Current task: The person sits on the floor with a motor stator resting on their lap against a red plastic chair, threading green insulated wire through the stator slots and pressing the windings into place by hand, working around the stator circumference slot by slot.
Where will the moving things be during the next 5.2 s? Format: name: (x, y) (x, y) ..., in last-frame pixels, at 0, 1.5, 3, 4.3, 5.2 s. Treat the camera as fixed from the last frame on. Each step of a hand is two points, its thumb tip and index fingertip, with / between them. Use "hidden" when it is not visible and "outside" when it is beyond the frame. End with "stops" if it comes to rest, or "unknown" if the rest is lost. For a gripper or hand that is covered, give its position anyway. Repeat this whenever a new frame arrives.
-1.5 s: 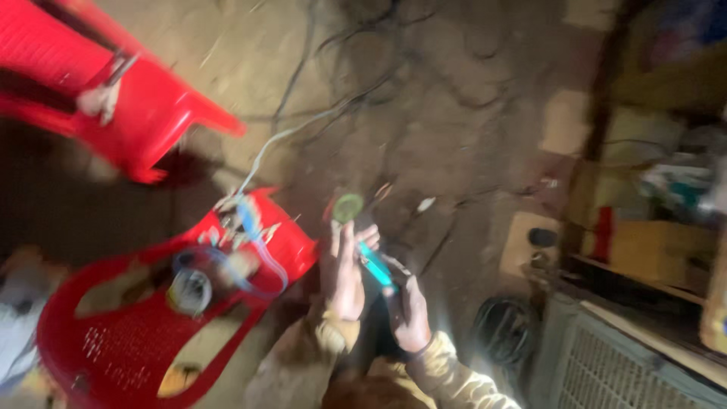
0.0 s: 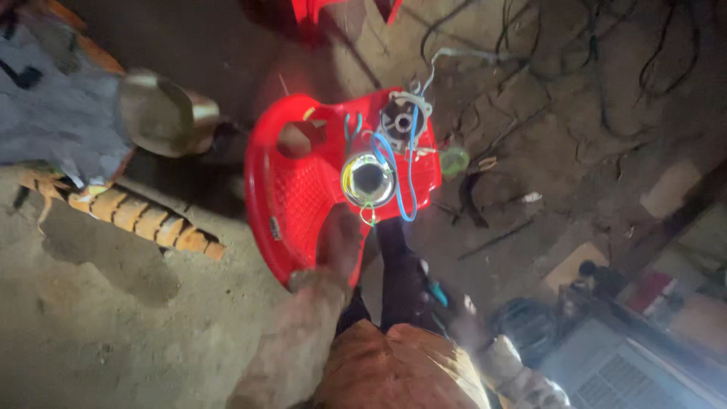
teal-handled cutting pliers: (436, 292) (395, 258) (371, 252) (443, 231) (414, 171)
thin green binding strip: (368, 216) (365, 210) (383, 215) (397, 252) (409, 251)
left hand: (358, 211)/(357, 216) (368, 208)/(361, 204) (365, 201)/(365, 210) (390, 267)/(391, 280) (380, 248)/(388, 257)
right hand: (425, 298)/(426, 292) (390, 265)/(386, 261) (360, 250)/(360, 261) (432, 228)/(438, 226) (413, 290)/(405, 281)

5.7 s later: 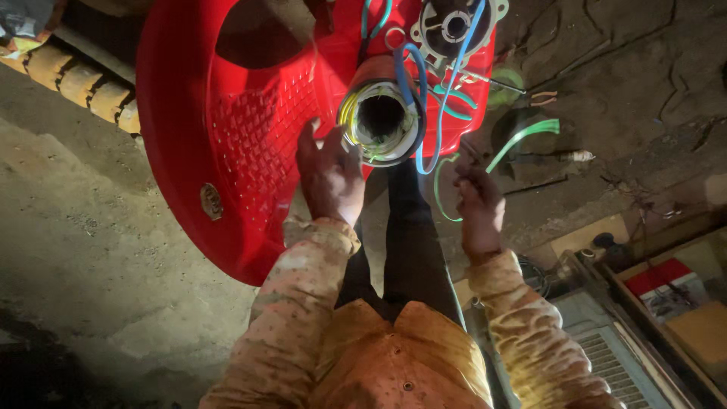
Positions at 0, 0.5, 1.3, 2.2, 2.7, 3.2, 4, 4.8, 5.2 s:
thin green binding strip: (495, 158) (485, 117) (485, 117) (485, 117) (417, 161) (412, 202) (366, 211) (369, 200) (362, 197)
thin pick tool with dark handle: (491, 81) (491, 81) (491, 81) (491, 81) (491, 81) (491, 81) (522, 208) (466, 216) (444, 187)
left hand: (350, 142)/(344, 122) (380, 45)/(375, 32) (343, 84)/(348, 66) (362, 183)/(369, 151) (385, 188)/(380, 151) (381, 199)/(396, 199) (392, 213)/(401, 213) (376, 201)/(399, 208) (357, 203)/(383, 211)
right hand: (462, 175)/(458, 160) (414, 135)/(425, 108) (411, 117)/(415, 94) (407, 159)/(398, 142) (434, 176)/(432, 174) (498, 156)/(475, 160) (530, 256)/(530, 242) (466, 224)/(463, 208) (458, 203)/(447, 191)

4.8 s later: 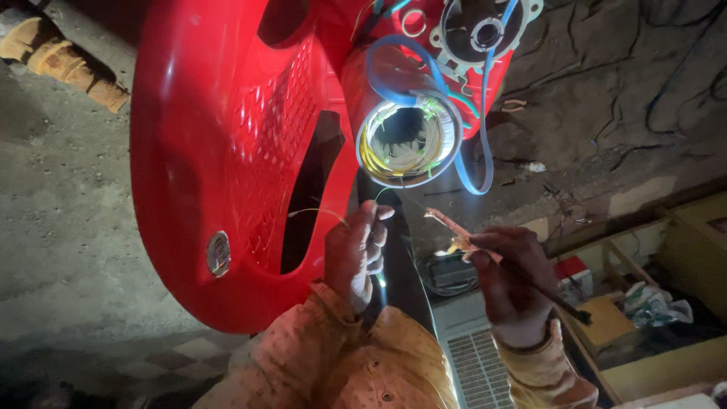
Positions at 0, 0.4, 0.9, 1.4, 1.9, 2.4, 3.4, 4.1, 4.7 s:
thin green binding strip: (366, 210) (357, 204) (356, 208) (361, 210) (352, 233) (354, 240) (363, 247) (419, 258) (413, 273)
thin pick tool with dark handle: (500, 261) (486, 230) (431, 223) (422, 222) (449, 219) (434, 267) (405, 260) (398, 256) (396, 244)
left hand: (367, 207)/(390, 216) (341, 204)/(369, 215) (341, 206)/(368, 217) (345, 214)/(366, 224) (333, 205)/(360, 198) (337, 208)/(361, 192) (327, 222)/(353, 215) (343, 216)/(371, 228) (406, 298)/(403, 281)
right hand: (479, 255)/(477, 238) (475, 233)/(466, 220) (441, 238)/(429, 225) (430, 245)/(422, 222) (433, 213)/(429, 199) (411, 239)/(409, 219) (399, 244)/(400, 222) (431, 307)/(423, 306) (440, 305)/(435, 288)

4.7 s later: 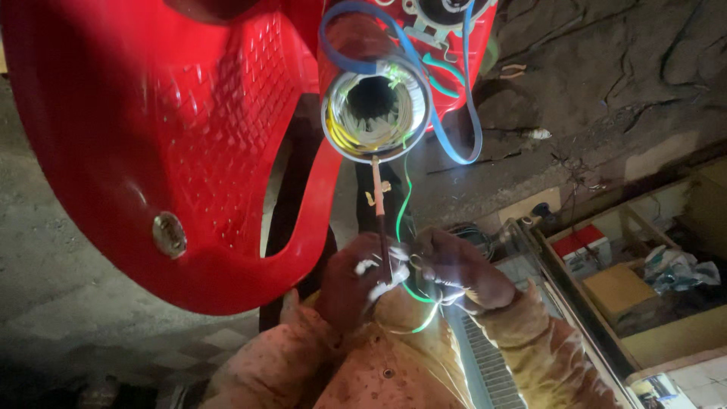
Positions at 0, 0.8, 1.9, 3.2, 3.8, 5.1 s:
thin green binding strip: (402, 244) (425, 239) (391, 139) (382, 148) (374, 145) (372, 154)
thin pick tool with dark handle: (381, 216) (390, 215) (400, 206) (506, 53) outside outside
left hand: (394, 268)/(390, 252) (390, 251)/(390, 246) (398, 232)/(397, 208) (379, 165)/(363, 154) (370, 167)/(361, 158) (375, 171)/(367, 168)
right hand: (426, 272)/(422, 257) (429, 256)/(417, 240) (402, 129)/(394, 125) (510, 46)/(514, 33) outside (422, 133)/(429, 127)

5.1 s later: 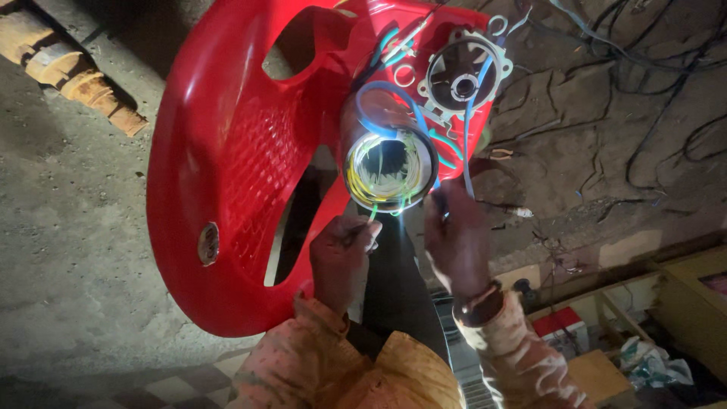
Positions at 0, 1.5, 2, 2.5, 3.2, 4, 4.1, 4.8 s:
thin green binding strip: (375, 212) (381, 223) (381, 219) (381, 213) (384, 222) (347, 230) (381, 230) (442, 280)
left hand: (376, 228)/(368, 224) (384, 219)/(375, 217) (384, 217)/(375, 218) (377, 219)/(370, 217) (373, 225)/(386, 224) (366, 212)/(358, 203) (365, 212)/(357, 205) (367, 183)/(367, 183)
right hand: (422, 201)/(429, 197) (369, 175)/(368, 168) (368, 167)/(374, 166) (380, 175)/(383, 165) (410, 212)/(411, 209) (370, 240)/(380, 218) (390, 264)/(384, 255) (475, 288)/(456, 280)

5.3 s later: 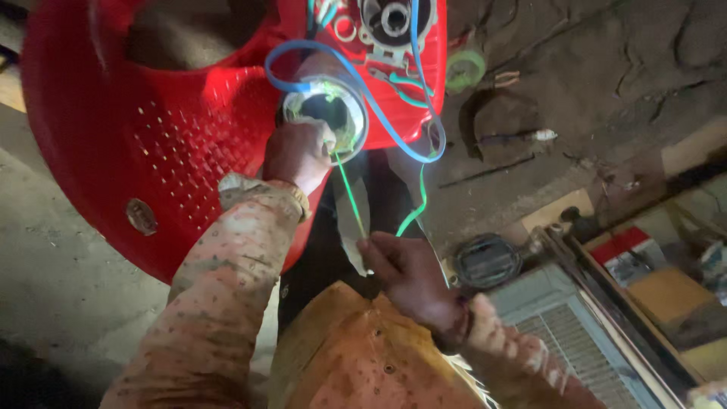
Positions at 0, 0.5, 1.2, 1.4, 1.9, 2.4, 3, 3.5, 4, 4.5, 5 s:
thin green binding strip: (369, 239) (368, 233) (365, 250) (363, 254) (391, 255) (364, 260) (377, 262) (396, 257) (364, 271) (372, 268) (381, 164)
left hand: (331, 141)/(330, 140) (321, 133)/(324, 135) (327, 130)/(327, 128) (328, 125)/(327, 121) (328, 161)/(321, 139) (330, 168)/(330, 156) (328, 148)/(325, 146) (326, 148)/(321, 147) (326, 124)/(324, 124) (339, 164)/(331, 148) (332, 138)/(319, 120)
right hand: (370, 245)/(376, 262) (361, 235)/(368, 251) (352, 255)/(361, 272) (354, 261)/(353, 275) (385, 264)/(395, 278) (362, 272)/(373, 287) (375, 272)/(383, 285) (394, 263)/(401, 279) (360, 283)/(371, 297) (388, 290)/(391, 286) (305, 157)/(310, 170)

